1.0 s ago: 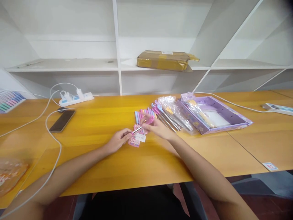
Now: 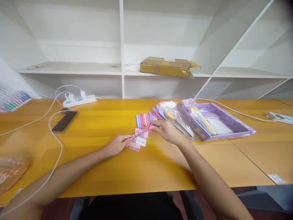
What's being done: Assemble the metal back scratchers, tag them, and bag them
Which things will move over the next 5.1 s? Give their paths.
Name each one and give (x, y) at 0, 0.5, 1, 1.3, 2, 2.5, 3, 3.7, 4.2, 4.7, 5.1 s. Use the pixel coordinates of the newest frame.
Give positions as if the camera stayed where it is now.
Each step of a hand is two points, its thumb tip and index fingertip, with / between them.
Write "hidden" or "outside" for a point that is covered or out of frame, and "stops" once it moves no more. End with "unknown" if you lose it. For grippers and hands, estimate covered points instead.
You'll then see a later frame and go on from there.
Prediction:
pink telescopic metal back scratcher: (139, 134) (136, 132) (136, 130) (145, 123) (150, 122) (151, 114) (131, 131) (135, 131) (145, 134) (149, 133) (139, 128)
right hand: (149, 127)/(149, 130) (145, 129)/(142, 127) (158, 129)/(153, 128) (211, 122)/(202, 121) (213, 120)/(208, 119) (204, 112)/(198, 111) (147, 132)/(148, 134) (174, 130)/(168, 131) (207, 136)/(201, 133) (214, 135)/(207, 132) (186, 127)/(181, 126)

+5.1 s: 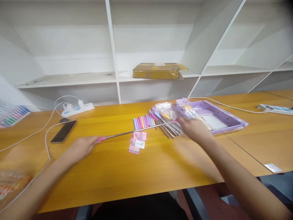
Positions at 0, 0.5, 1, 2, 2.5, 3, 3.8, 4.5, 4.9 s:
pink telescopic metal back scratcher: (137, 130) (133, 139) (132, 140) (146, 135) (148, 129) (138, 125) (135, 136) stops
left hand: (101, 140)/(103, 139) (123, 143)/(125, 141) (121, 143)/(118, 145) (81, 141)/(80, 147) (93, 138)/(92, 141) (114, 133)/(116, 135) (128, 140)/(125, 141) stops
right hand: (182, 126)/(178, 125) (151, 136)/(150, 139) (148, 138)/(152, 140) (208, 131)/(210, 132) unknown

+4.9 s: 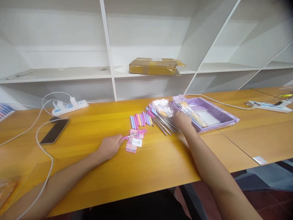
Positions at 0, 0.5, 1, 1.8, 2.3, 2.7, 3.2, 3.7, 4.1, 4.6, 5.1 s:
pink telescopic metal back scratcher: (132, 135) (130, 130) (137, 128) (151, 123) (135, 134) (134, 136) (133, 137) (124, 133) (124, 136) (123, 135) (122, 136)
clear plastic sleeve bag: (179, 115) (177, 102) (135, 131) (101, 132) (95, 128) (107, 129) (115, 131) (103, 125) (105, 125) (106, 120) (118, 134)
left hand: (125, 139)/(121, 143) (122, 136)/(123, 135) unknown
right hand: (173, 117)/(177, 115) (180, 103)/(181, 103) (139, 128)/(142, 128) (151, 122)/(149, 129) (138, 135)/(140, 138) (138, 137)/(140, 140) (136, 140)/(138, 142) (137, 140)/(136, 138) (140, 152)/(136, 146) (138, 157)/(139, 147) (135, 152)/(138, 146)

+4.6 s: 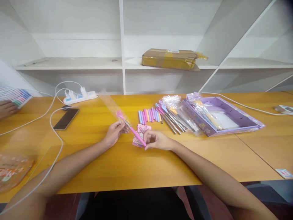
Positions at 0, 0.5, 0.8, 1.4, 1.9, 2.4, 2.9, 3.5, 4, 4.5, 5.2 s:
pink telescopic metal back scratcher: (131, 128) (129, 129) (131, 127) (132, 127) (129, 125) (128, 124) (129, 123) (129, 124) (131, 126) (138, 137) (136, 147)
clear plastic sleeve bag: (114, 111) (126, 127) (127, 124) (129, 125) (128, 125) (125, 122) (127, 122) (127, 120) (129, 120) (137, 135) (137, 146)
left hand: (126, 123)/(126, 127) (137, 146)/(136, 148) (137, 149)/(139, 151) (136, 147)/(139, 150) (133, 135)/(135, 135) (133, 134)/(133, 132) (133, 132)/(132, 130) (136, 144)/(136, 131) (137, 143)/(137, 133) (137, 147)/(141, 147) (131, 131)/(131, 138)
right hand: (145, 151)/(146, 142) (142, 146)/(145, 141) (140, 148)/(139, 136) (138, 153)/(134, 140) (140, 153)/(135, 142) (141, 145)/(139, 146) (140, 145)/(139, 146) (139, 142)/(140, 142) (139, 141)/(138, 134) (138, 143)/(140, 137) (141, 152)/(142, 149)

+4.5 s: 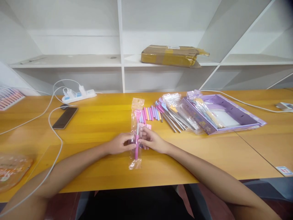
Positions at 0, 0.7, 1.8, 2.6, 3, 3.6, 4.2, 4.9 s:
pink telescopic metal back scratcher: (137, 136) (136, 146) (136, 172) stops
clear plastic sleeve bag: (136, 134) (136, 145) (136, 172) stops
pink paper tag: hidden (146, 128) (145, 127) (140, 128) (140, 129) (139, 130) (138, 132) (135, 129)
left hand: (137, 146)/(140, 146) (130, 130)/(130, 137) (131, 129)/(134, 127) (134, 132)/(138, 129) (134, 134)/(137, 132) (134, 134)/(137, 134) (134, 134)/(137, 133) (133, 131)/(135, 128)
right hand: (138, 141)/(139, 136) (140, 151)/(141, 148) (147, 130)/(149, 129) (142, 132)/(138, 129) (144, 131)/(139, 128) (143, 133)/(138, 129) (141, 134)/(136, 129) (143, 133)/(136, 127)

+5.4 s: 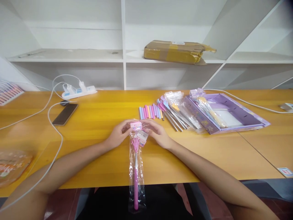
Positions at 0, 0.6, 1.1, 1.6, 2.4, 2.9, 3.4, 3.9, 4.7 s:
pink telescopic metal back scratcher: (136, 171) (136, 172) (136, 171) (135, 172) (136, 171) (135, 170) (182, 105) (196, 108) (215, 113)
clear plastic sleeve bag: (136, 169) (136, 170) (136, 170) (136, 171) (136, 169) (135, 168) (180, 99) (194, 104) (213, 111)
pink paper tag: (136, 125) (135, 127) (137, 129) (133, 133) (134, 130) (132, 130) (174, 73) hidden hidden
left hand: (133, 129)/(136, 122) (133, 130)/(137, 125) (134, 132)/(135, 130) (130, 127)/(134, 130) (134, 133)/(134, 130) (136, 140)/(135, 131) (124, 118)/(128, 121) (126, 119)/(129, 123) (138, 119)/(139, 117)
right hand: (146, 129)/(140, 122) (145, 132)/(138, 123) (145, 132)/(139, 122) (144, 138)/(135, 133) (147, 134)/(141, 136) (138, 148)/(140, 151) (175, 105)/(172, 103) unknown

